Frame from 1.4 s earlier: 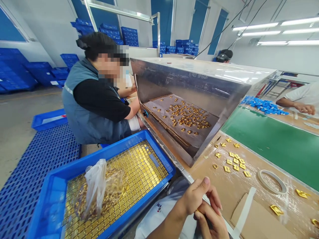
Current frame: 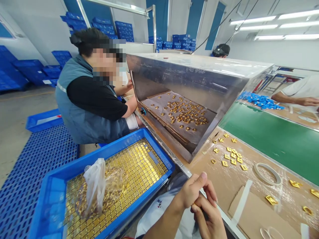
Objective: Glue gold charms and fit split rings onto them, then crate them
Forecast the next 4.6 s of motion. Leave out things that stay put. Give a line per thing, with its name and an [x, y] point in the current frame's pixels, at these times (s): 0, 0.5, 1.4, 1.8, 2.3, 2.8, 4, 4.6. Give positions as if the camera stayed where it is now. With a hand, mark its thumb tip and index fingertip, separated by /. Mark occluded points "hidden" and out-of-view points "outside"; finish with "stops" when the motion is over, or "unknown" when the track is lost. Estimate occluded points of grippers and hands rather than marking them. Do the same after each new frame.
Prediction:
gold charm with ring: hidden hidden hidden [200, 217] [197, 218] [205, 208] [227, 211] [238, 221]
left hand: [206, 170]/[213, 203] [204, 169]/[218, 206] [210, 177]/[217, 207] [214, 181]/[221, 215] [211, 182]/[220, 217] [208, 188]/[222, 203] [229, 222]/[233, 205] outside/[240, 214]
right hand: [193, 204]/[193, 214] [194, 204]/[193, 214] [200, 212]/[194, 220] [199, 214]/[194, 226] [197, 215]/[195, 227] [204, 212]/[204, 223] [228, 217]/[230, 220] [231, 216]/[234, 218]

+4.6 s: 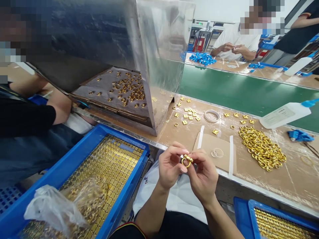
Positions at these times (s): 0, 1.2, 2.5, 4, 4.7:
gold charm with ring: [186, 161] [182, 162] [179, 160] [168, 151] [168, 152]
left hand: [187, 173]/[187, 155] [185, 170]/[185, 161] [183, 165]/[183, 162] [165, 146]/[168, 156] [164, 148]/[166, 156]
right hand: [184, 159]/[185, 160] [185, 158]/[183, 170] [186, 159]/[179, 155] [175, 158]/[171, 151] [175, 160]/[169, 147]

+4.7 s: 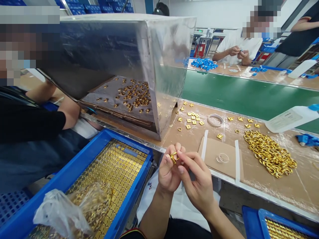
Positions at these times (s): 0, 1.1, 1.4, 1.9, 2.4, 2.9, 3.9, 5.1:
gold charm with ring: [174, 157] [169, 161] [178, 166] [184, 170] [191, 170] [194, 166] [186, 168] [182, 156]
left hand: [170, 154]/[172, 161] [163, 156]/[167, 164] [179, 172]/[178, 172] [187, 179]/[187, 178] [197, 177]/[195, 174] [199, 173]/[197, 167] [187, 173]/[188, 173] [179, 152]/[178, 159]
right hand: [181, 165]/[175, 153] [177, 171]/[171, 160] [185, 167]/[179, 158] [192, 170]/[184, 166] [197, 168]/[192, 168] [200, 164]/[194, 162] [192, 166]/[186, 164] [187, 156]/[184, 154]

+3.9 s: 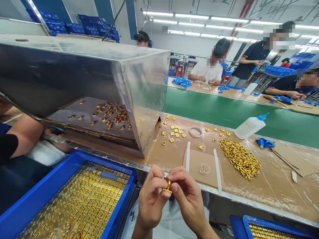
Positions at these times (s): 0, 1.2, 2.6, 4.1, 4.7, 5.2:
gold charm with ring: [167, 188] [164, 174] [171, 178] [174, 186] [220, 208] outside
left hand: [168, 194]/[170, 193] [160, 171]/[161, 178] [167, 179]/[169, 181] [173, 193]/[174, 185] [216, 210]/[221, 198] [211, 225]/[211, 220]
right hand: [172, 185]/[167, 184] [169, 174]/[166, 173] [172, 182]/[172, 169] [174, 191]/[168, 180] [230, 226]/[214, 202] outside

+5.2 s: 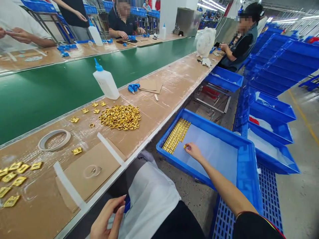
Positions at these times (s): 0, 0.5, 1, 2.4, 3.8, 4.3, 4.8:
left hand: [127, 206]/[129, 198] [138, 189]/[140, 186] [140, 189]/[142, 186] [139, 186]/[141, 186] outside unknown
right hand: [182, 145]/[183, 145] [180, 144]/[181, 142] [180, 141]/[182, 139] [182, 139]/[182, 139] unknown

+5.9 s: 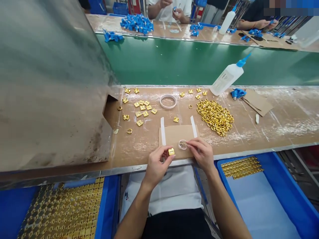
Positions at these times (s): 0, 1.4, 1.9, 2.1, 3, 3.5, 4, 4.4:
square gold charm: [171, 151] [178, 153] stops
thin glue applicator stick: [185, 143] [190, 144] [186, 152] stops
left hand: [173, 154]/[174, 149] [178, 155]/[181, 150] stops
right hand: [188, 144]/[184, 144] [197, 141]/[192, 143] [191, 152]/[186, 151] [188, 153]/[184, 152] stops

